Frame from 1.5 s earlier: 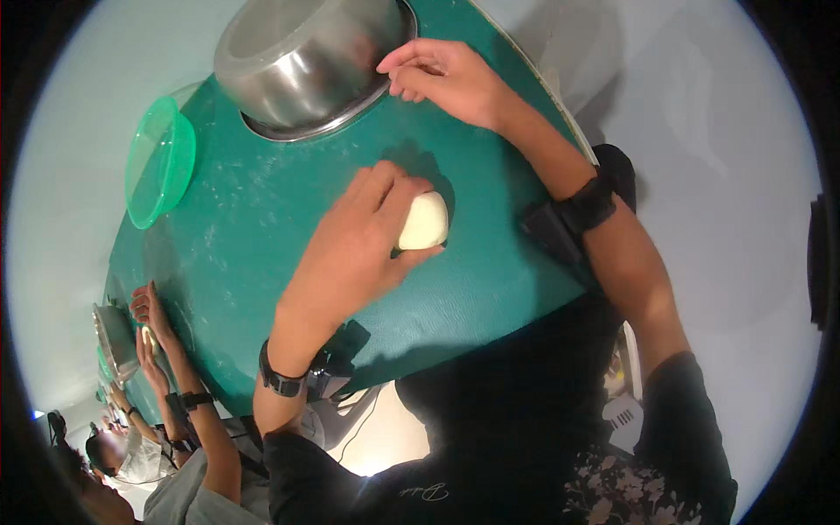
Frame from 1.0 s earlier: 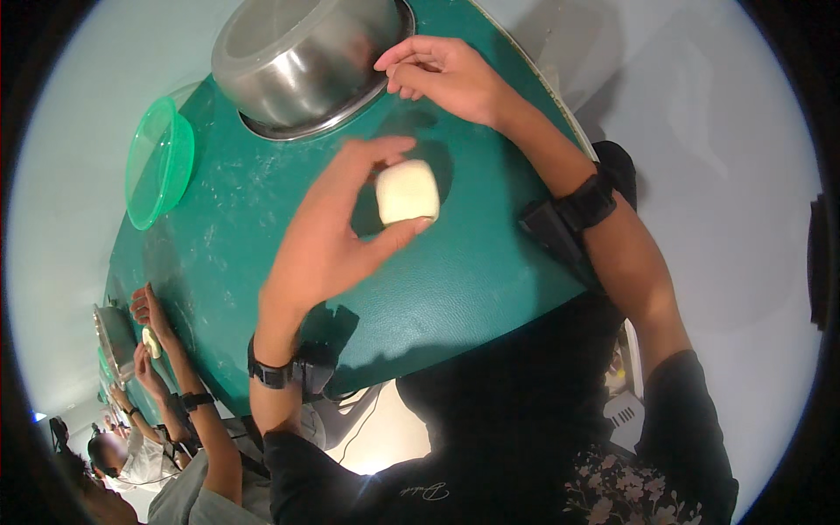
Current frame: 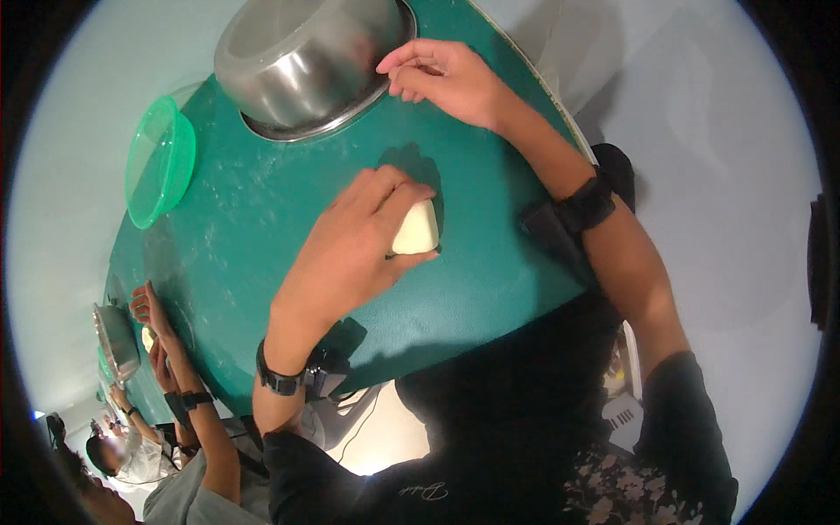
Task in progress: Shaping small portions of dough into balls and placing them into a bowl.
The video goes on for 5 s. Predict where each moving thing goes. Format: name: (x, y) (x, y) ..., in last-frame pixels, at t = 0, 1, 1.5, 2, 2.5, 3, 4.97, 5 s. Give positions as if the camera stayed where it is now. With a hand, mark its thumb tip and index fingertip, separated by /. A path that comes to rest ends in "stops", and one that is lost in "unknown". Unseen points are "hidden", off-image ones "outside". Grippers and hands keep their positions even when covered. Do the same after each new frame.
pale yellow dough piece: (411, 224) (411, 214) (400, 220) (398, 198) (398, 202) (385, 206) (404, 201) (400, 197)
left hand: (424, 246)/(428, 190) (420, 247)/(428, 182) (405, 248)/(405, 185) (403, 235)/(393, 161) (405, 241)/(418, 188) (399, 235)/(409, 191) (408, 224)/(412, 168) (408, 221)/(411, 164)

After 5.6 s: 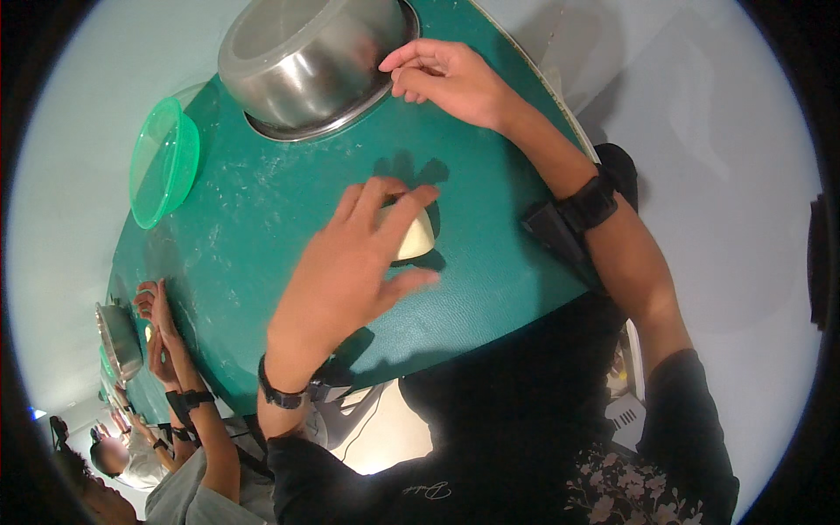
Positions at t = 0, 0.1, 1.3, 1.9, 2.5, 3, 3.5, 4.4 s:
pale yellow dough piece: (411, 234) (410, 230) (404, 219) (410, 210) (411, 219) (428, 222) (418, 225) (431, 219)
left hand: (426, 266)/(429, 202) (426, 265)/(433, 207) (416, 249)/(418, 209) (426, 238)/(425, 168) (419, 242)/(426, 185) (439, 249)/(443, 186) (425, 261)/(416, 176) (431, 254)/(409, 159)
right hand: (395, 79)/(384, 73) (394, 79)/(382, 72) (393, 78)/(381, 74) (396, 78)/(384, 72) (390, 81)/(379, 76) (395, 80)/(384, 74) (393, 79)/(382, 78) (450, 250)/(414, 171)

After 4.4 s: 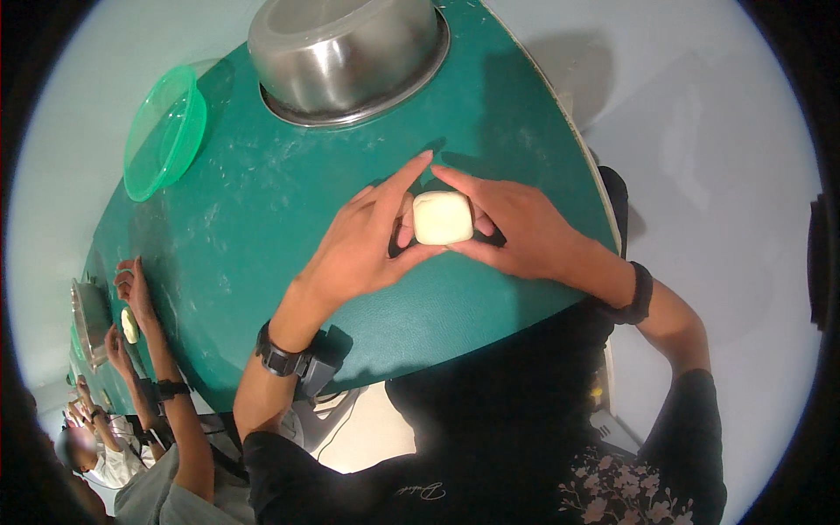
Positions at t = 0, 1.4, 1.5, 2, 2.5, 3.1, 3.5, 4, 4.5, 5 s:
left hand: (437, 253)/(429, 157) (433, 251)/(436, 160) (435, 250)/(434, 161) (434, 250)/(432, 164) (441, 260)/(451, 187) (442, 259)/(416, 170) (436, 252)/(409, 234) (439, 262)/(403, 245) (426, 267)/(396, 257) (393, 227)/(363, 209)
right hand: (456, 251)/(434, 168) (452, 256)/(455, 149) (451, 250)/(454, 142) (456, 253)/(451, 156) (454, 251)/(443, 169) (456, 249)/(447, 167) (455, 249)/(443, 167) (455, 252)/(440, 168) (458, 254)/(443, 174) (437, 248)/(389, 192)

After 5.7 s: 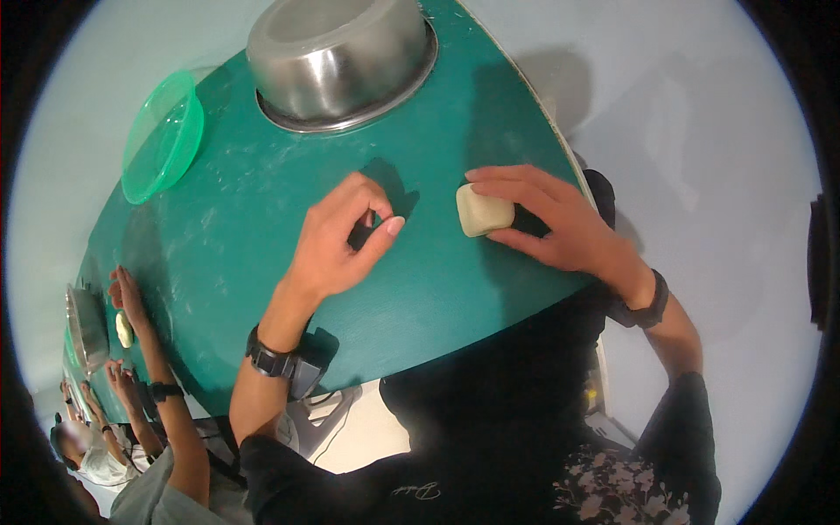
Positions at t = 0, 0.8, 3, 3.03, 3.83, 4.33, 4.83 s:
left hand: (397, 222)/(382, 215) (480, 236)/(478, 210) (467, 228)/(466, 217) (468, 229)/(467, 218) (464, 233)/(466, 223) (465, 241)/(461, 210) (483, 244)/(471, 177)
right hand: (496, 240)/(476, 189) (495, 234)/(485, 203) (499, 226)/(495, 208) (501, 227)/(498, 209) (512, 226)/(513, 214) (510, 206)/(504, 184) (489, 180)/(484, 181)

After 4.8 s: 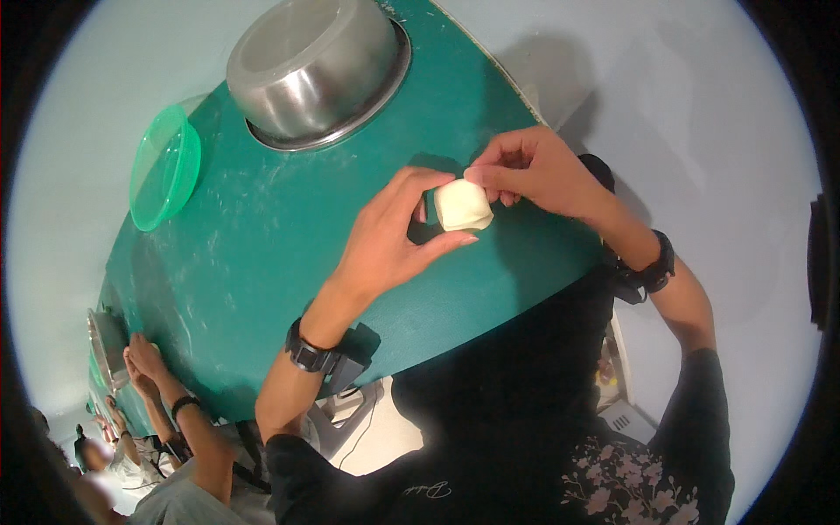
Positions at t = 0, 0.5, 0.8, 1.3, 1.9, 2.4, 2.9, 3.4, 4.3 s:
pale yellow dough piece: (462, 206) (463, 204) (461, 203) (462, 204) (460, 208) (448, 213) (423, 229) stops
left hand: (471, 244)/(451, 178) (470, 241)/(440, 177) (470, 240)/(440, 179) (470, 241)/(441, 179) (470, 240)/(454, 181) (450, 238)/(437, 186) (431, 251)/(406, 194) (408, 221)/(404, 204) (412, 219)/(407, 205)
right hand: (469, 179)/(467, 180) (463, 183)/(464, 185) (468, 174)/(467, 179) (469, 173)/(471, 175) (466, 266)/(483, 175) (518, 195)/(517, 147) (499, 207)/(489, 182) (424, 209)/(428, 207) (440, 196)/(440, 193)

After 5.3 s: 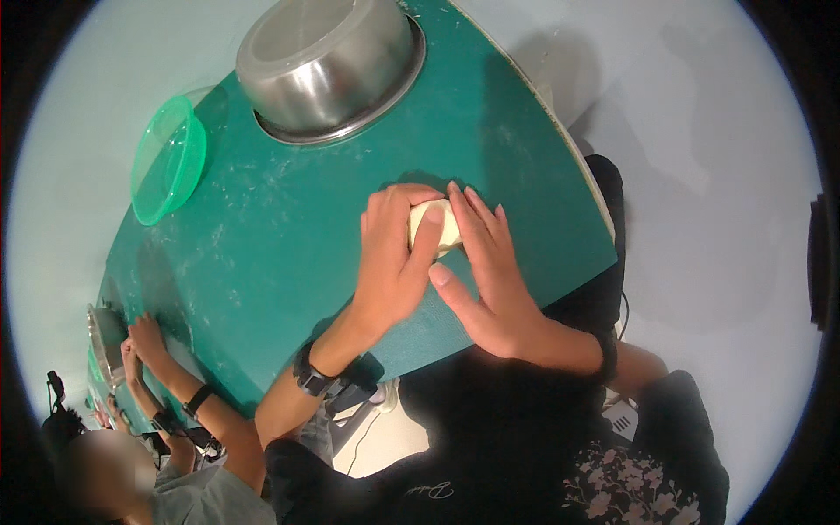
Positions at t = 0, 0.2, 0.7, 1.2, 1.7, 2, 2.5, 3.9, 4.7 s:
pale yellow dough piece: (436, 227) (440, 225) (440, 224) (441, 226) (438, 226) (437, 226) (449, 283) (509, 241) (504, 248)
left hand: (441, 213)/(439, 197) (446, 201)/(445, 195) (440, 196)/(439, 195) (437, 192)/(437, 190) (403, 188)/(432, 156) (382, 184)/(416, 152) (352, 176)/(385, 158) (372, 173)/(402, 178) (378, 174)/(409, 177)
right hand: (428, 277)/(458, 193) (433, 275)/(462, 193) (432, 267)/(460, 187) (432, 267)/(463, 184) (432, 265)/(465, 180) (423, 270)/(455, 169) (444, 310)/(434, 256) (518, 278)/(509, 211) (490, 277)/(466, 216)

